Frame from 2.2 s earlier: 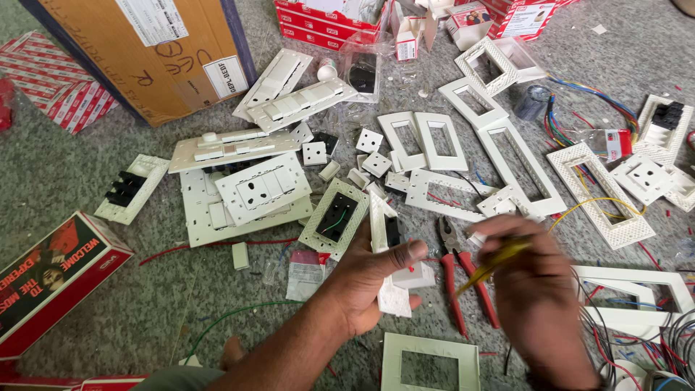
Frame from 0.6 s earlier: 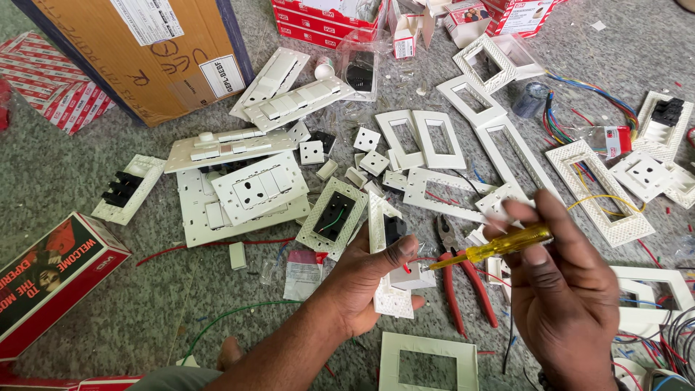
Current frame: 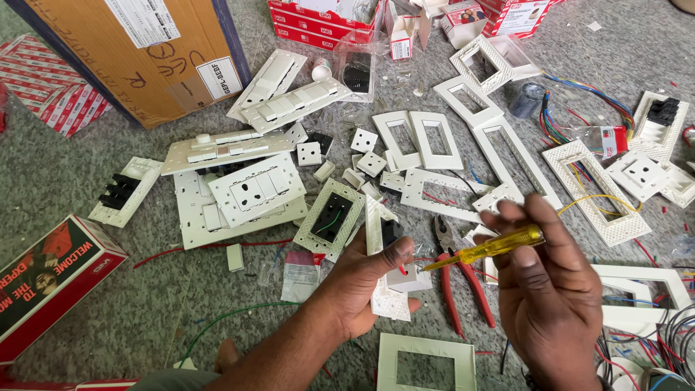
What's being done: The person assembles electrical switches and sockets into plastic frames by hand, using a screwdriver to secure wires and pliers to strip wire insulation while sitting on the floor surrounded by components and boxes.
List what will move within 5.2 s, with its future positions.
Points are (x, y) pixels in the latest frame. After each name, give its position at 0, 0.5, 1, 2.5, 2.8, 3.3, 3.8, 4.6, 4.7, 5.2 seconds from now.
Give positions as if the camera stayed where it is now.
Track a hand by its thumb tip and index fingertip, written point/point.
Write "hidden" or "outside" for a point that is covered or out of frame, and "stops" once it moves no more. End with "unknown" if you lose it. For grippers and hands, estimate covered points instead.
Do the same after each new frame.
yellow tester screwdriver: (485, 250) (463, 287) (420, 297) (437, 281) (430, 290) (453, 273) (465, 269) (465, 326) (466, 333) (468, 332)
white switch plate with socket and indicator: (383, 257) (374, 247) (368, 241) (392, 243) (375, 275) (397, 270) (411, 275) (408, 337) (409, 342) (405, 350)
left hand: (403, 245)/(400, 228) (407, 254)/(385, 209) (406, 268)/(389, 193) (420, 256)/(392, 208) (388, 241)/(362, 236) (385, 239)/(364, 233) (406, 282)/(374, 219) (401, 373)/(386, 281) (400, 379)/(383, 291) outside/(377, 311)
right hand: (533, 257)/(540, 215) (451, 300)/(454, 288) (430, 310)/(437, 312) (404, 294)/(405, 302) (406, 319)/(408, 281) (422, 291)/(425, 292) (431, 286)/(448, 246) (424, 348)/(436, 302) (424, 356)/(434, 307) (439, 336)/(430, 336)

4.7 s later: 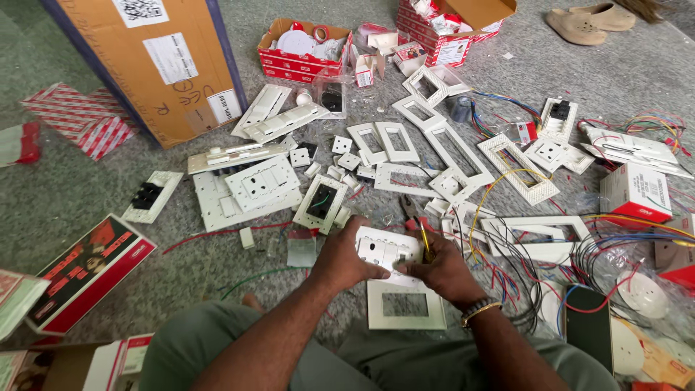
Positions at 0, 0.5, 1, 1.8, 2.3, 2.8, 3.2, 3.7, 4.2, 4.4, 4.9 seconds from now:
white switch plate with socket and indicator: (389, 256) (386, 258) (380, 254) (384, 254) (399, 253) (400, 246) (403, 243) (400, 244) (398, 239) (396, 241) (393, 243)
left hand: (385, 278)/(367, 225) (385, 279)/(365, 230) (381, 274)/(359, 220) (387, 276)/(360, 220) (397, 276)/(377, 224) (399, 268)/(376, 223) (400, 268)/(375, 216) (403, 266)/(374, 222) (397, 265)/(372, 219) stops
right hand: (400, 263)/(403, 235) (408, 247)/(403, 253) (395, 264)/(397, 237) (397, 269)/(404, 229) (414, 245)/(408, 247) (405, 258)/(407, 238) (412, 241)/(409, 238) (407, 254)/(407, 235) (401, 254)/(405, 238) stops

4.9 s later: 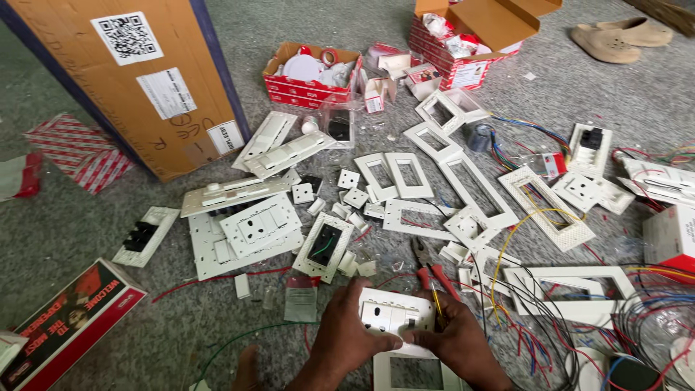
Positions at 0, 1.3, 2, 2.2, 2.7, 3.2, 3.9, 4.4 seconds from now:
yellow tester screwdriver: (438, 306) (436, 311) (449, 309) (453, 308) (472, 302) (474, 312) (418, 334) (444, 316)
white switch plate with socket and indicator: (396, 321) (313, 242) stops
small red and white socket carton: hidden hidden hidden hidden hidden hidden (381, 333) (405, 339)
left hand: (398, 347)/(368, 285) outside outside outside/(177, 327) (283, 384)/(248, 296) (332, 388)/(292, 293) (388, 365)/(374, 292) outside/(379, 301)
right hand: (408, 329)/(410, 301) (418, 322)/(423, 319) (432, 324)/(430, 319) (434, 314)/(437, 308) (452, 310)/(450, 306) (454, 327)/(446, 310) (391, 355)/(385, 326) (428, 324)/(413, 317)

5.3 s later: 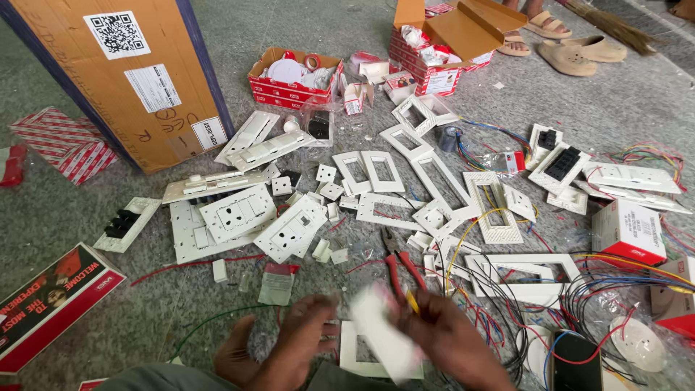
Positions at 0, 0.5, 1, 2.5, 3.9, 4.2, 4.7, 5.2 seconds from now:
yellow tester screwdriver: (413, 303) (661, 374) hidden (362, 302) (408, 271) (382, 286) (387, 275) (386, 282)
small red and white socket carton: (386, 331) (596, 376) hidden hidden hidden hidden hidden hidden
white socket module with black back: (382, 311) (392, 315) (392, 315) (332, 287) hidden (364, 283) (361, 292) (358, 300)
clear plastic wrapper: (382, 311) (392, 315) (392, 315) (332, 283) (374, 267) (367, 273) stops
left hand: (327, 299)/(332, 302) (354, 349)/(343, 327) (363, 376)/(356, 358) (324, 258)/(334, 266) (369, 271)/(362, 265) (372, 274)/(366, 258) (387, 291)/(366, 281) (371, 297)/(365, 298)
right hand: (394, 326)/(395, 311) (628, 378)/(627, 365) (555, 385)/(561, 369) (360, 307)/(355, 292) (397, 293)/(398, 282) (366, 303)/(371, 305) (383, 301)/(375, 296) (379, 295)/(385, 296)

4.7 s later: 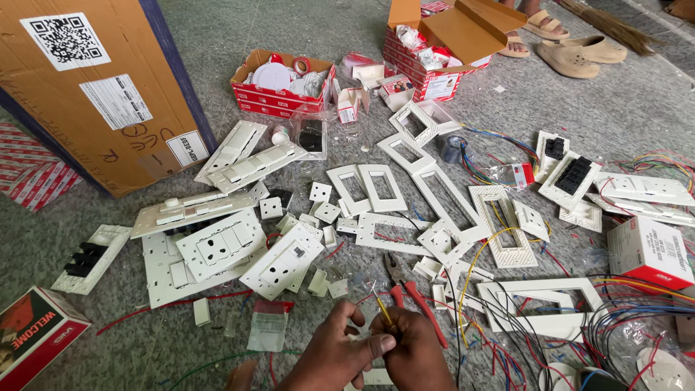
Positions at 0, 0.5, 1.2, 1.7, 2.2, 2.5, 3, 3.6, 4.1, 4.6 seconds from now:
yellow tester screwdriver: (386, 314) (385, 323) (418, 299) (422, 316) (395, 313) (388, 318) (381, 317) (345, 377) (524, 289) (417, 228)
white socket module with black back: (357, 336) (354, 345) (349, 322) (291, 287) (360, 320) (365, 337) (351, 342) (293, 296) (361, 313) (370, 311)
left hand: (387, 339)/(362, 323) (368, 344)/(362, 343) (340, 302)/(360, 309) (287, 274)/(291, 275) (353, 307)/(364, 303) (358, 309)/(372, 312) (347, 320)/(366, 315) (314, 286)/(307, 288) (336, 338)/(340, 307) (324, 328)/(301, 272)
right hand: (382, 345)/(373, 341) (378, 339)/(385, 341) (408, 326)/(417, 331) (417, 351)/(433, 350) (367, 338)/(364, 306) (364, 351)/(365, 311) (364, 344)/(366, 338) (362, 380)/(368, 369) (494, 297)/(507, 285) (406, 244)/(412, 234)

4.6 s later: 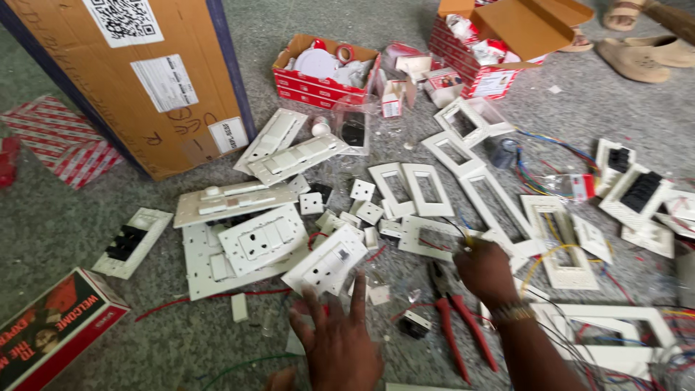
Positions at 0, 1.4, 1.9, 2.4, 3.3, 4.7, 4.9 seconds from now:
yellow tester screwdriver: (469, 240) (424, 374) (430, 389) (404, 376) outside outside outside
white socket module with black back: (415, 324) (415, 324) (415, 324) (415, 324) (415, 324) (429, 339) (412, 339)
white cover frame: (427, 190) (361, 303) (357, 305) (350, 312) (375, 321) (403, 282) (403, 282)
white inner mounting plate: hidden (363, 309) (360, 309) (354, 317) (380, 326) (376, 342) (384, 359)
left hand: (373, 342)/(349, 279) (353, 288)/(382, 295) (355, 291)/(374, 297) (391, 327)/(330, 289) (419, 324)/(354, 297) (373, 304)/(372, 311) (382, 306)/(383, 315)
right hand: (457, 256)/(462, 245) outside/(428, 353) outside/(421, 359) (415, 389)/(410, 361) outside/(416, 389) (422, 357)/(442, 344) (401, 364)/(428, 343)

